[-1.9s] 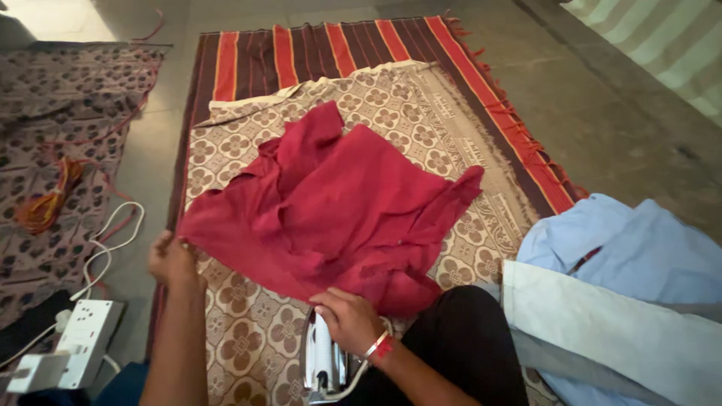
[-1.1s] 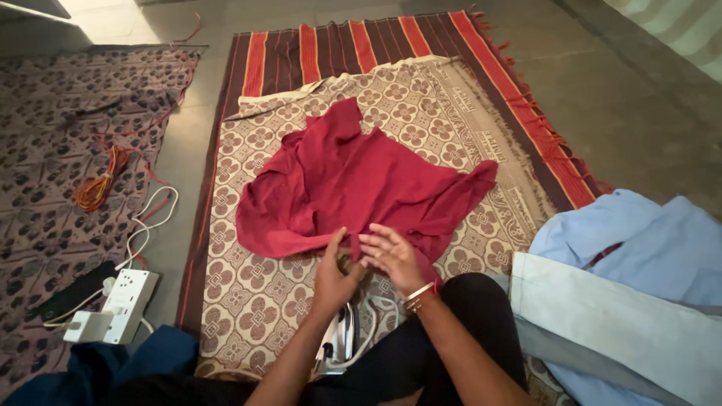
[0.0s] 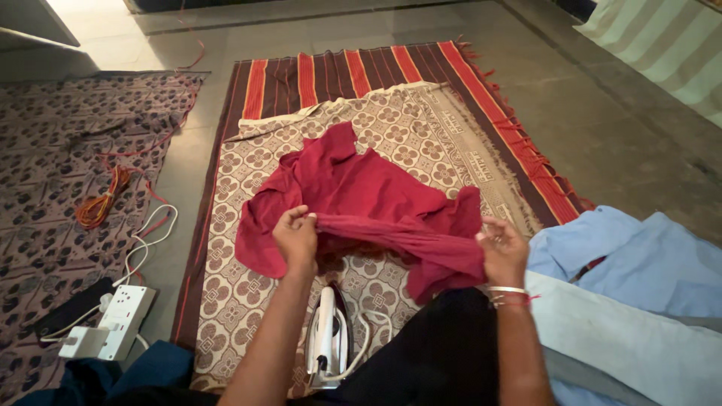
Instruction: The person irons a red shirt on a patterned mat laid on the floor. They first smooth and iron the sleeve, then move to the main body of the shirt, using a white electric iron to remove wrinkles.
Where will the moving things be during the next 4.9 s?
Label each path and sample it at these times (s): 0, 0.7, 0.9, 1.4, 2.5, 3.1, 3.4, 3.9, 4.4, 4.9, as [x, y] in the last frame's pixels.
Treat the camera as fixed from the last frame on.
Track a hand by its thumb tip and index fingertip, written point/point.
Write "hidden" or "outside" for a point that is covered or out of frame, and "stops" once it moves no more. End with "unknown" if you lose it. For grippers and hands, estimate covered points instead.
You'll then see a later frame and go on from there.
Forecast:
red shirt: [363, 203] [360, 206] [359, 208] [365, 204] [449, 172] [495, 222] [504, 223] [476, 245] [453, 221] [468, 233]
left hand: [313, 213]/[307, 206] [326, 225]/[319, 215] [321, 222]/[312, 212] [357, 254]/[331, 228] [452, 235]/[447, 246] [311, 260]/[316, 234] [269, 263]/[245, 243] [297, 271]/[289, 261] [251, 213]/[250, 215] [278, 264]/[275, 264]
right hand: [475, 237]/[482, 220] [451, 299]/[459, 297] [435, 308]/[434, 305] [361, 249]/[351, 251] [622, 82]/[624, 78] [522, 146]/[520, 139] [445, 210]/[443, 196] [450, 204]/[449, 203] [459, 170]/[459, 164] [383, 247]/[385, 233]

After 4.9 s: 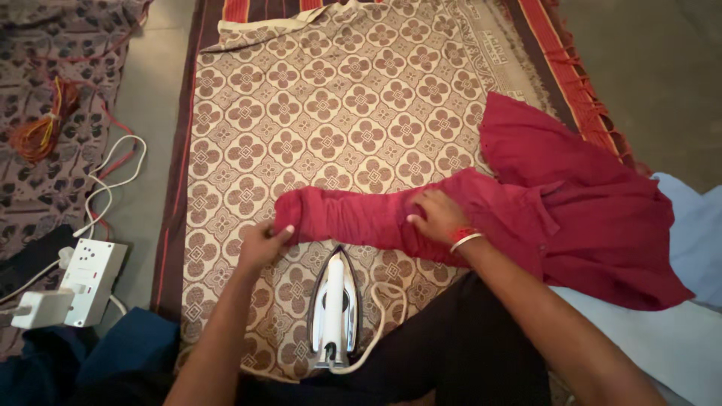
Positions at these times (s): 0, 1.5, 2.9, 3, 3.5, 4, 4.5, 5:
red shirt: [525, 220] [510, 217] [510, 219] stops
white electric iron: [334, 309] [334, 309] [334, 309] [325, 313] [321, 317] [345, 260] [341, 246] [335, 243]
left hand: [289, 228]/[284, 227] [273, 238]/[255, 204] [271, 235]/[257, 206] [270, 236]/[255, 207] [289, 240]/[282, 216] [288, 241]/[279, 218] [284, 238]/[252, 223] [274, 238]/[262, 245]
right hand: [411, 219]/[415, 203] [458, 186]/[461, 180] [322, 294]/[342, 266] [308, 298]/[331, 249] [309, 307]/[314, 265] [339, 245]/[349, 208] [332, 224]/[339, 189] [321, 214]/[330, 183]

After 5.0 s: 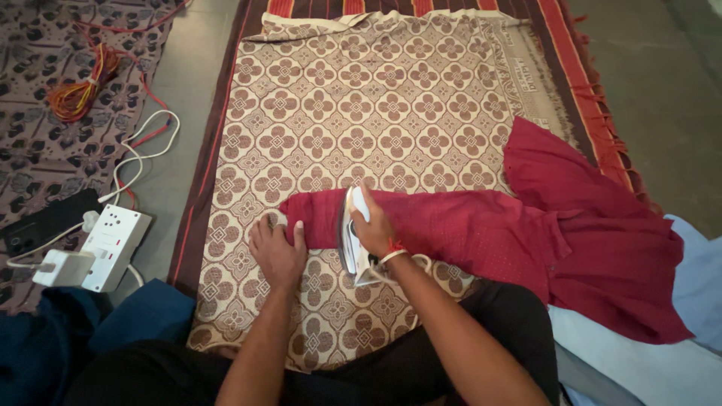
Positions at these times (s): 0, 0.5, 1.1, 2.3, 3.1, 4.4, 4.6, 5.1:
white electric iron: [359, 237] [343, 225] [333, 232] [349, 241] stops
left hand: [299, 224]/[285, 230] [297, 227]/[287, 230] [295, 226]/[285, 229] [286, 235]/[283, 232] [282, 216]/[277, 213] [280, 241]/[250, 220] [253, 241]/[242, 239] [218, 209]/[225, 215]
right hand: [351, 207]/[364, 177] [341, 198]/[353, 171] [325, 209]/[334, 181] [348, 214]/[361, 185] stops

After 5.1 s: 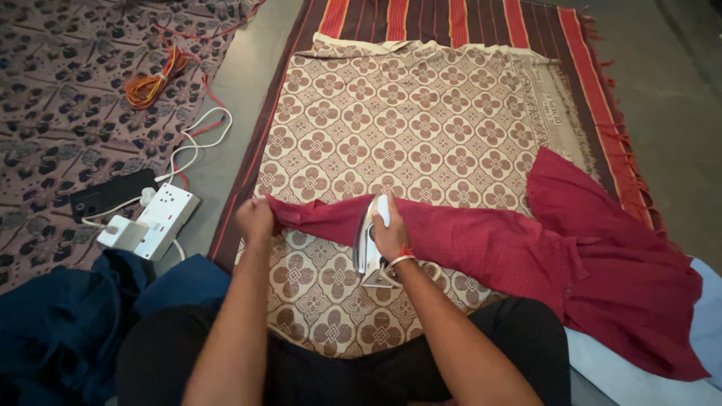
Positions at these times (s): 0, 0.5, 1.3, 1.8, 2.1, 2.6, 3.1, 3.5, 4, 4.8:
red shirt: [548, 255] [549, 252] [548, 254] [542, 247] [540, 242] [548, 250] [547, 251] [544, 245] [546, 241] [546, 251]
white electric iron: [373, 241] [373, 240] [373, 239] [372, 235] [373, 230] [372, 233] [374, 236] [363, 226] [372, 229] [423, 238]
left hand: [259, 198]/[264, 204] [279, 210]/[246, 227] [279, 210]/[253, 214] [267, 182]/[260, 187] [279, 186]/[262, 188] [271, 213]/[257, 218] [255, 212]/[246, 206] [281, 195]/[262, 199] [267, 197]/[260, 200] [316, 195]/[307, 184]
right hand: [376, 215]/[392, 190] [376, 213]/[391, 188] [376, 211]/[391, 188] [374, 209]/[389, 184] [371, 206]/[382, 181] [369, 209]/[380, 182] [372, 212]/[382, 186] [359, 204]/[368, 177] [370, 204]/[379, 178] [427, 218]/[441, 198]

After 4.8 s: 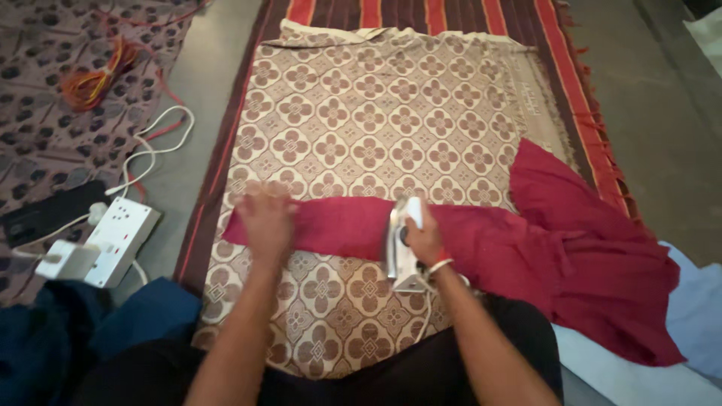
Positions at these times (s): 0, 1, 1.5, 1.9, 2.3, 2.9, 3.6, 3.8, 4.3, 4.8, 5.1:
white electric iron: [406, 245] [439, 248] [382, 246] [357, 253] [406, 259] [372, 259] [389, 245] [364, 242] [368, 254] [376, 249] [346, 249]
left hand: [291, 206]/[279, 193] [341, 246]/[323, 215] [244, 222]/[208, 226] [248, 232]/[217, 235] [238, 236]/[228, 236] [219, 233]/[215, 237] [240, 217]/[221, 228] [245, 226]/[229, 220] [232, 224]/[214, 214] [239, 228]/[213, 225] [238, 224]/[213, 219]
right hand: [410, 223]/[424, 201] [445, 223]/[465, 201] [377, 219]/[391, 190] [350, 232]/[362, 198] [409, 234]/[428, 208] [360, 234]/[371, 202] [370, 238]/[365, 213] [340, 238]/[331, 216] [353, 250]/[341, 231] [354, 236]/[360, 221] [321, 243]/[325, 233]

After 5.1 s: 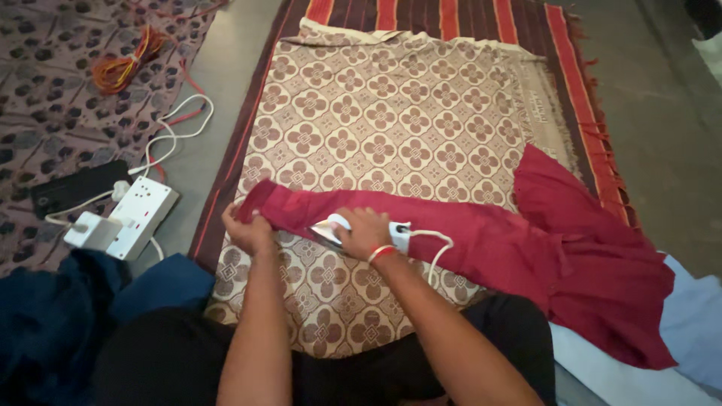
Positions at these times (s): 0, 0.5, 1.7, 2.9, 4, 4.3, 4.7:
white electric iron: [359, 236] [391, 251] [380, 247] [376, 240] [368, 239] [368, 223] [376, 240]
left hand: [256, 209]/[233, 203] [290, 227]/[251, 215] [349, 269]/[340, 243] [350, 267]/[337, 243] [351, 258]/[340, 242] stops
right hand: [335, 228]/[339, 220] [375, 231]/[383, 225] [374, 208]/[378, 225] [367, 201]/[374, 213] [361, 203]/[366, 214] [361, 185]/[369, 196] [368, 202]/[380, 212]

